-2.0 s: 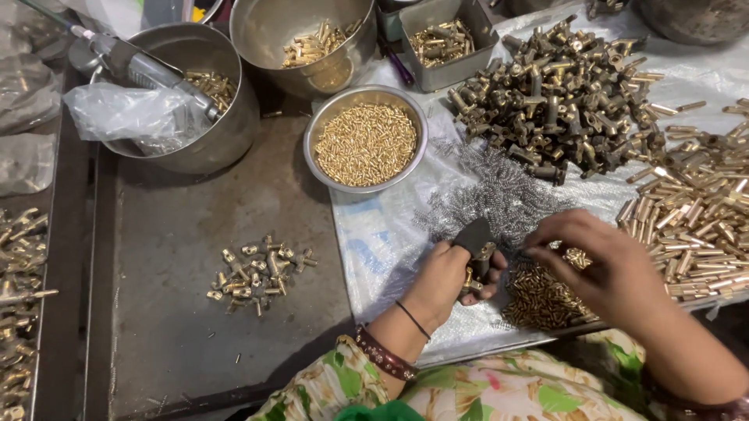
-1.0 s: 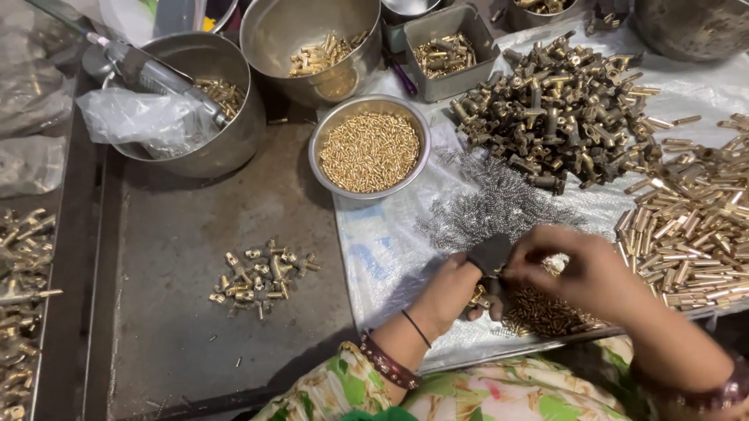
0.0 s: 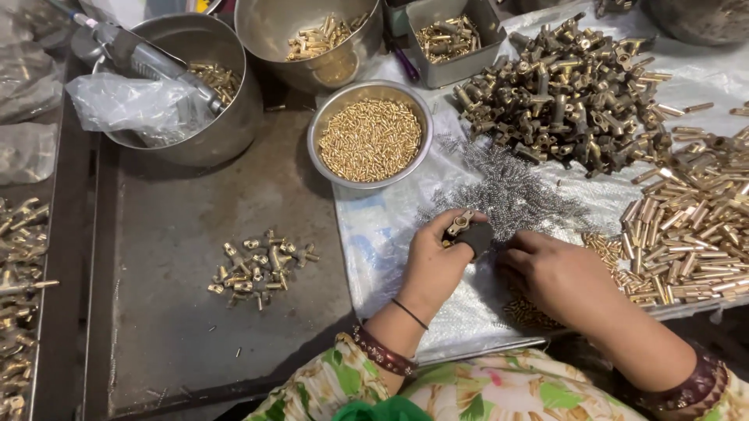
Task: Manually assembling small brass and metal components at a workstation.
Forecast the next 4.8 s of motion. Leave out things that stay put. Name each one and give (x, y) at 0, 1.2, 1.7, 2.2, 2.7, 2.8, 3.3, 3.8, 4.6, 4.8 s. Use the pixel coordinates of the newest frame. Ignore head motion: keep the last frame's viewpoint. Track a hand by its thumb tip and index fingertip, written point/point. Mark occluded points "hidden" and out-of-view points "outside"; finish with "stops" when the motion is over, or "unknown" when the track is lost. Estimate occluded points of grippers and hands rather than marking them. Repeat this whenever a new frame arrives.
brass valve body: (459, 226) (473, 238) (489, 259) (506, 269) (496, 279) (486, 271) (489, 273) (484, 259) hidden hidden
short brass rod: hidden hidden (605, 210) (516, 253) hidden hidden hidden hidden hidden hidden
left hand: (468, 244)/(482, 221) (491, 253)/(509, 240) (506, 271)/(513, 260) (504, 289)/(511, 263) (505, 258)/(519, 273) (495, 244)/(509, 267) (497, 246)/(515, 262) (467, 231)/(489, 242) (335, 243)/(340, 228) (285, 247)/(269, 225)
right hand: (524, 276)/(500, 257) (648, 184)/(657, 174) (604, 198)/(605, 188) (537, 246)/(526, 238) (561, 222)/(551, 210) (580, 184)/(576, 170) (560, 192)/(556, 182) (504, 262)/(503, 247) (644, 180)/(652, 167) (652, 177)/(661, 146)

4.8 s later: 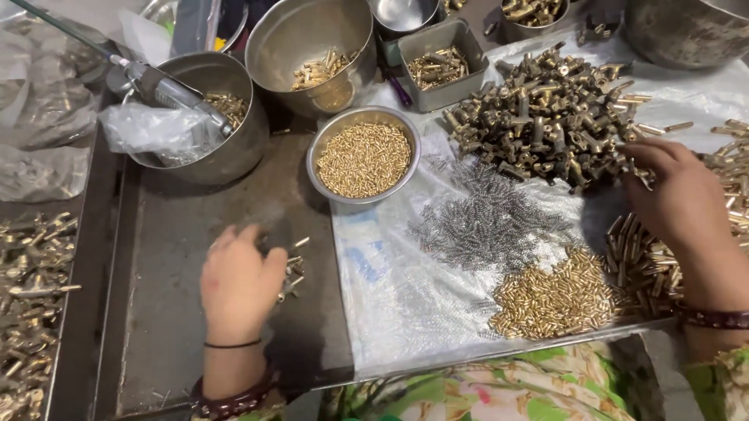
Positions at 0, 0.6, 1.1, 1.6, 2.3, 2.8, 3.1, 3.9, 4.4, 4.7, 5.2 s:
brass valve body: hidden (485, 238) (498, 261) (475, 246) (491, 260) (498, 264) (494, 276) (475, 259) (480, 259) (482, 261) (477, 254)
left hand: (276, 254)/(261, 234) (487, 255)/(502, 251) (492, 280)/(506, 255) (489, 265)/(502, 243) (491, 278)/(494, 256) (499, 287)/(509, 268) (492, 258)/(504, 271) (472, 230)/(491, 265) (477, 237)/(492, 252) (478, 235)/(494, 254) (472, 233)/(489, 261)
right hand: (625, 179)/(631, 150) (539, 257)/(542, 230) (541, 256)/(535, 233) (609, 189)/(612, 176) (524, 244)/(518, 234) (521, 250)/(517, 242) (521, 266)/(516, 251) (531, 255)/(530, 237) (548, 223)/(533, 219) (540, 223)/(524, 223) (494, 218)/(493, 217)

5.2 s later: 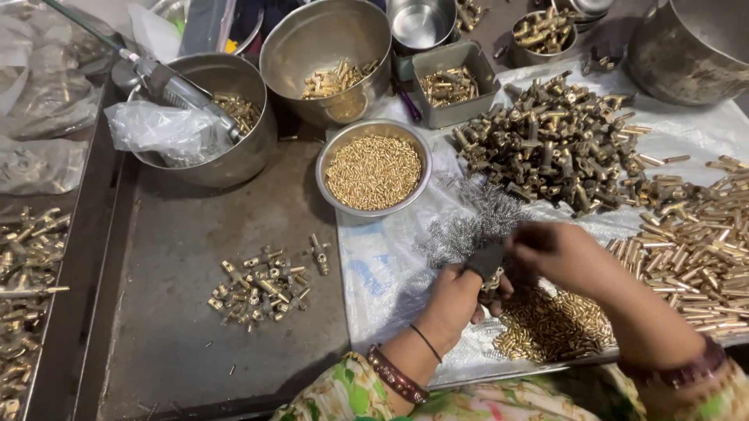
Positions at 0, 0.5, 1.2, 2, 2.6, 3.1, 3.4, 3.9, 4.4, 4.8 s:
brass valve body: (493, 280) (486, 276) (495, 291) (491, 286) (496, 301) hidden hidden hidden hidden hidden
brass valve body: hidden hidden hidden hidden hidden (615, 195) (551, 245) (511, 277) (512, 291) (510, 294)
left hand: (490, 258)/(504, 287) (480, 255)/(496, 267) (503, 264)/(513, 295) (485, 247)/(506, 294) (493, 275)/(503, 290) (496, 265)/(507, 293) (517, 303)/(527, 279) (518, 300)/(532, 283) (516, 315)/(535, 300) (522, 311)/(524, 288)
right hand: (511, 244)/(510, 243) (514, 235)/(504, 219) (564, 257)/(558, 244) (566, 277)/(560, 261) (521, 304)/(523, 288) (617, 211)/(625, 187) (602, 246)/(594, 222) (607, 264)/(615, 252) (599, 268)/(599, 250) (537, 301)/(533, 283)

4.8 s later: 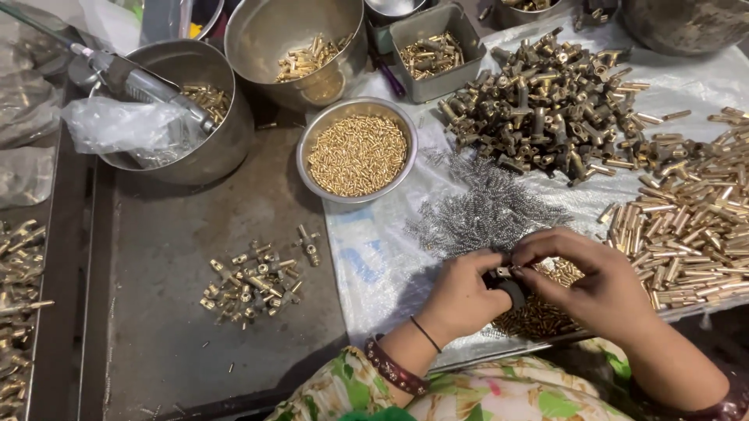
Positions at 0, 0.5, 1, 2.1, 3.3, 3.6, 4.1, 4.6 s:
brass valve body: (501, 272) (486, 250) (504, 266) (491, 281) (487, 283) hidden hidden hidden
brass valve body: hidden hidden hidden hidden hidden (566, 181) (507, 247) (496, 269)
left hand: (513, 288)/(515, 265) (500, 267)/(516, 249) (504, 291)/(514, 269) (492, 265)/(509, 276) (488, 255)/(499, 274) (496, 259)/(500, 289) (495, 280)/(498, 240) (506, 288)/(508, 259)
right hand: (527, 278)/(522, 260) (612, 224)/(609, 202) (549, 254)/(539, 232) (600, 236)/(597, 214) (509, 285)/(507, 267) (568, 191)/(576, 175) (540, 243)/(539, 215) (578, 238)/(584, 221)

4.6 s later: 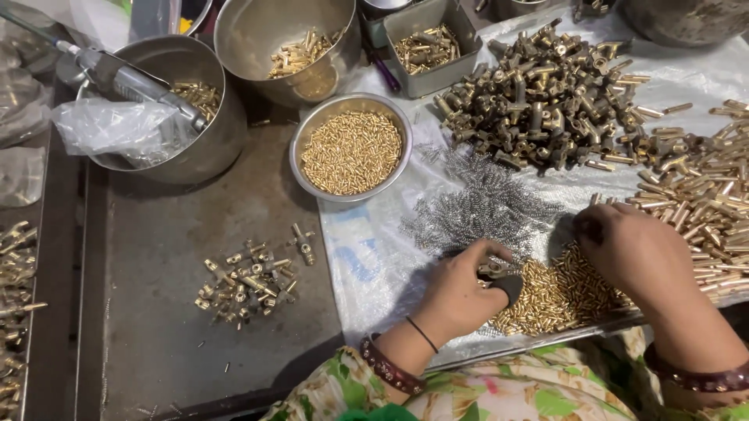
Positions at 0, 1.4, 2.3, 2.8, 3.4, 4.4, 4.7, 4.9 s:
brass valve body: (496, 269) (505, 268) (508, 288) (496, 279) (484, 274) hidden hidden hidden
handful of brass valve bodies: (667, 144) (667, 144) (667, 144) (667, 144) (667, 144) (654, 151) (611, 184) (596, 182)
left hand: (507, 288)/(509, 259) (503, 291)/(508, 264) (512, 274)/(524, 280) (492, 264)/(509, 254) (481, 245)/(493, 266) (508, 282)/(521, 282) (505, 285)/(517, 286) (498, 269)/(506, 290)
right hand: (581, 237)/(587, 219) (558, 250)/(550, 233) (534, 283)/(526, 258) (554, 265)/(556, 245) (513, 280)/(508, 263) (661, 130)/(662, 130) (633, 161)/(625, 155) (626, 157)/(620, 140)

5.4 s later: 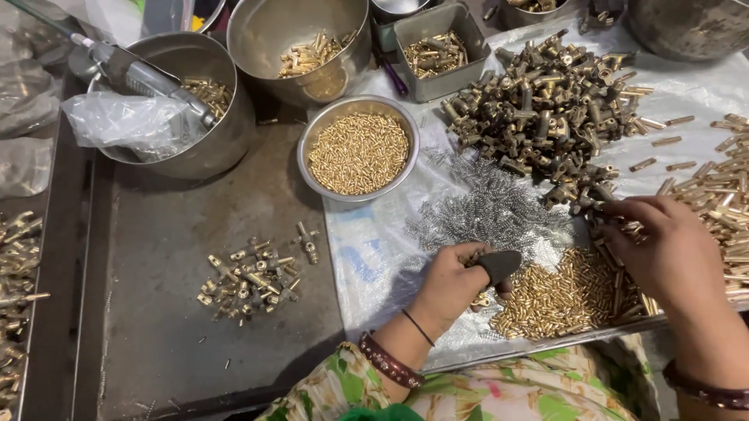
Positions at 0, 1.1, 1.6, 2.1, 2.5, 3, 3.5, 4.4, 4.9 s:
brass valve body: (602, 216) (501, 258) (500, 257) (496, 256) (494, 253) (491, 253) (491, 251) (510, 281) (505, 258)
left hand: (501, 267)/(509, 268) (512, 276)/(527, 252) (510, 279)/(523, 263) (515, 282)/(524, 261) (510, 272)/(519, 260) (509, 270)/(517, 260) (508, 268)/(517, 258) (510, 294)/(518, 255) (514, 279)/(527, 256)
right hand: (612, 229)/(614, 209) (566, 256)/(561, 238) (563, 254)/(565, 237) (553, 275)/(547, 260) (543, 280)/(541, 265) (545, 290)/(540, 272) (541, 288)/(536, 272) (537, 281)/(536, 263) (602, 242)/(606, 227)

